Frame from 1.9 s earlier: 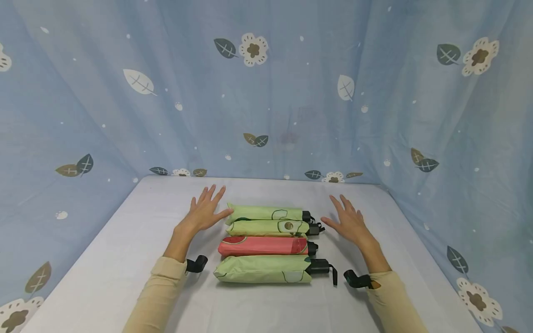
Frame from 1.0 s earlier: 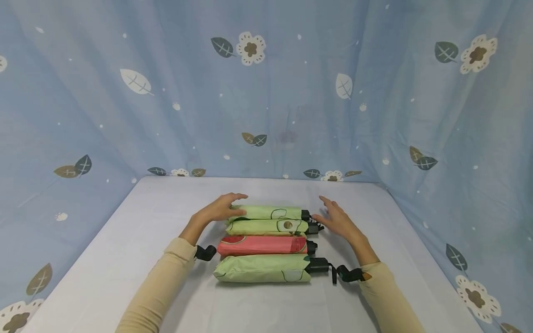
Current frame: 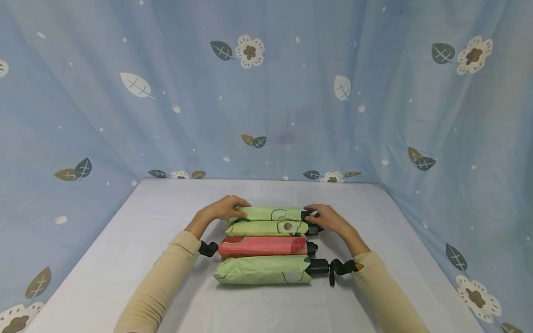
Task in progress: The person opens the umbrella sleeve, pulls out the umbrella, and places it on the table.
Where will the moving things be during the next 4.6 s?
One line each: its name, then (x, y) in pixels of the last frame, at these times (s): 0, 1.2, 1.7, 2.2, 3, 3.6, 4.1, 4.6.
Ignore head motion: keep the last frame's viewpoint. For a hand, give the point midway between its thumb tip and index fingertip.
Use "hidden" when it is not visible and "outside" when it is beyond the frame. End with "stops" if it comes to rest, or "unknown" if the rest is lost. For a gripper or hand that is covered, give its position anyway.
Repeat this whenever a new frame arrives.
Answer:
black and yellow folded umbrella: (305, 216) (305, 215) (306, 215) (305, 212) (309, 205) (310, 202) (312, 203) (314, 204)
left hand: (247, 213) (243, 216) (244, 214) (243, 209) (246, 202) (247, 208) stops
right hand: (304, 215) (303, 216) (303, 216) (302, 213) (306, 206) (307, 201) (307, 205) (312, 205)

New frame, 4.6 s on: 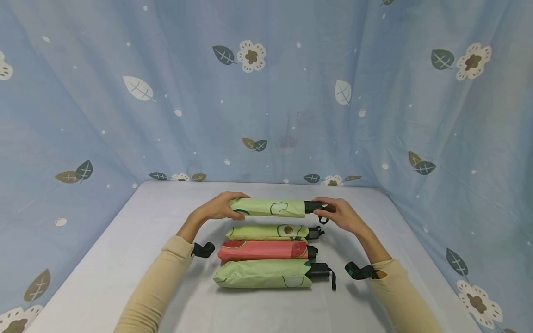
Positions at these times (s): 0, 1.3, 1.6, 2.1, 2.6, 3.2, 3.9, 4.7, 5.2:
black and yellow folded umbrella: (315, 207) (315, 207) (315, 206) (317, 207) (318, 207) (321, 207) (324, 208) stops
right hand: (313, 208) (308, 210) (308, 209) (311, 209) (314, 209) (319, 209) (327, 210) (334, 212) (339, 213)

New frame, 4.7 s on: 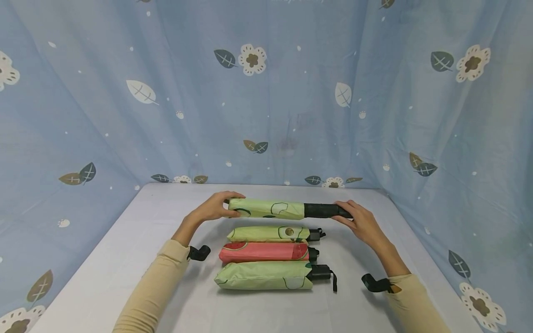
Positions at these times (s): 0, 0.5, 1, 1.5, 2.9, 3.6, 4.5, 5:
black and yellow folded umbrella: (326, 211) (327, 212) (329, 212) (329, 212) (333, 215) stops
left hand: (240, 208) (239, 209) (238, 209) (237, 210) (233, 212) (233, 213) (228, 212) (224, 209)
right hand: (335, 213) (339, 214) (345, 215) (347, 215) (357, 219) stops

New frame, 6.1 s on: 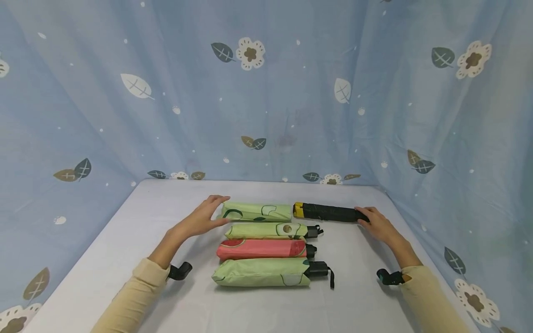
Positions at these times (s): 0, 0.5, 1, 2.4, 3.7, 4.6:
green avocado-print umbrella sleeve: (266, 230) (266, 230) (266, 230) (267, 230) (269, 226) (268, 219)
black and red folded umbrella: (312, 231) (312, 231) (312, 231) (313, 229) (314, 224) (313, 219)
left hand: (226, 211) (235, 212) (241, 217) (246, 226) stops
right hand: (357, 216) (352, 212) (338, 212) (308, 232) (305, 228) (304, 222)

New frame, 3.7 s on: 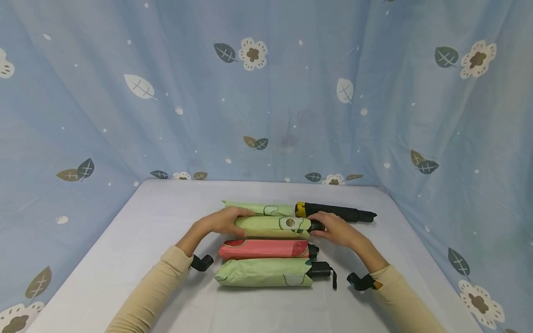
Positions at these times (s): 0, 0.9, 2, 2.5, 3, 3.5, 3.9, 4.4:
green avocado-print umbrella sleeve: (272, 227) (270, 219) (267, 217) (265, 216) (268, 218) (269, 219) (266, 219) (264, 219)
black and red folded umbrella: (316, 225) (315, 219) (314, 217) (316, 214) (317, 217) (320, 217) (322, 218) (326, 219)
right hand: (307, 228) (306, 223) (303, 219) (312, 217) (312, 219) (317, 220) (325, 221) (333, 222)

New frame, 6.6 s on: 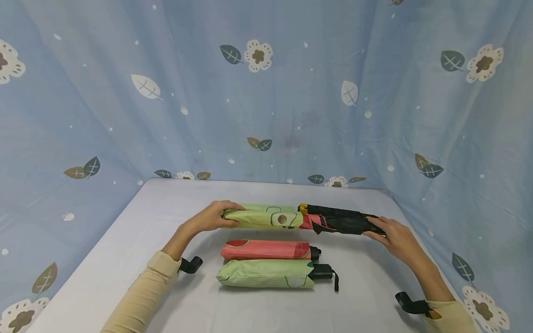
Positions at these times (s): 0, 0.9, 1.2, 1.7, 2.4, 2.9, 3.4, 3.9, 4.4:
left hand: (240, 220) (239, 220) (240, 222) (239, 220) (238, 218) (235, 218) (233, 216) (236, 222) (241, 234)
right hand: (368, 228) (376, 231) (377, 231) (375, 233) (371, 234) (368, 234) (371, 229) (359, 230) (348, 234)

